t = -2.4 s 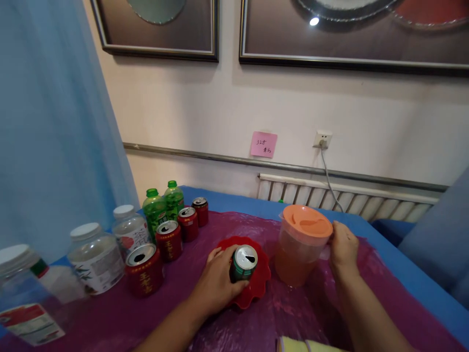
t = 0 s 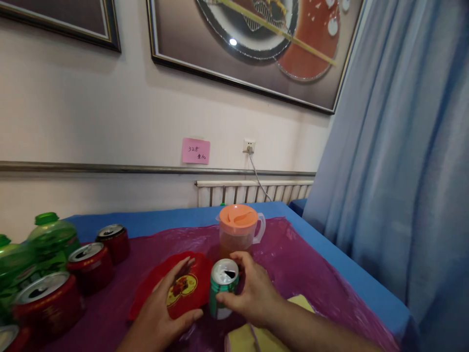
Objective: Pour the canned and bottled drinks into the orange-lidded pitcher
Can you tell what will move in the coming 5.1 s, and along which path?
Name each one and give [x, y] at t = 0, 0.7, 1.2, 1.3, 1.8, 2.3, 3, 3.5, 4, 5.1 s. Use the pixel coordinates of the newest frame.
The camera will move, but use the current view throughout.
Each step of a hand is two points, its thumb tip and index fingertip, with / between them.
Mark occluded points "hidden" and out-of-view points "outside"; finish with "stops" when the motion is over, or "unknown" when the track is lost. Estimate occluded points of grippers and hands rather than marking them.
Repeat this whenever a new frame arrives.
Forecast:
green drink can: [224, 288] [277, 226] stops
red drink can: [9, 341] [9, 341] [9, 341] [9, 341] [9, 341] [9, 341] [9, 341] outside outside [175, 273]
left hand: [201, 304]/[188, 261] [186, 291]/[181, 264] unknown
right hand: [218, 302]/[228, 260] [274, 224]/[282, 217] [275, 221]/[284, 216] [278, 222]/[285, 218] outside/[175, 346] outside outside outside outside/[165, 345] [202, 313]/[206, 276]

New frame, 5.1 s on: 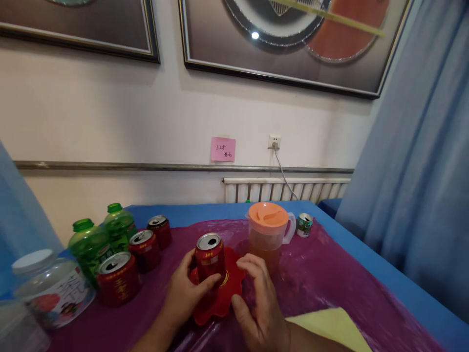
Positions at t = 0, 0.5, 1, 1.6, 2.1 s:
clear pitcher with orange lid: [267, 238] [267, 238] [264, 231] [264, 238] [269, 251]
red drink can: [210, 259] [210, 259] [209, 261] [210, 266] [212, 273]
left hand: [218, 272]/[207, 250] [217, 270]/[204, 249] [215, 272]/[203, 250] [217, 281]/[205, 252] [218, 293]/[211, 261]
right hand: [239, 301]/[241, 267] [292, 220]/[289, 224] [289, 205]/[292, 222] [283, 202]/[287, 217] [271, 212]/[279, 220]

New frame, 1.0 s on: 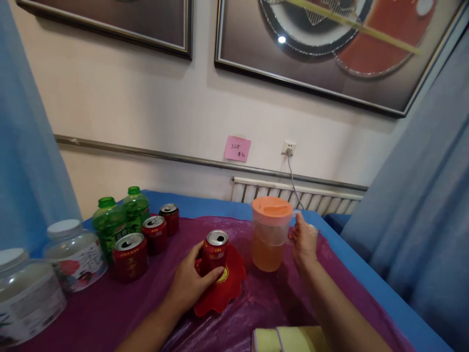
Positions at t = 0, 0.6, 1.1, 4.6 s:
clear pitcher with orange lid: [270, 234] [271, 241] [273, 254] [272, 269]
red drink can: [215, 253] [215, 259] [214, 266] [216, 275]
left hand: [220, 265]/[210, 242] [220, 274]/[211, 245] [220, 286]/[216, 254] [226, 297]/[221, 268]
right hand: [300, 212]/[299, 229] [296, 209]/[297, 224] [282, 216]/[288, 226] [276, 229]/[283, 234]

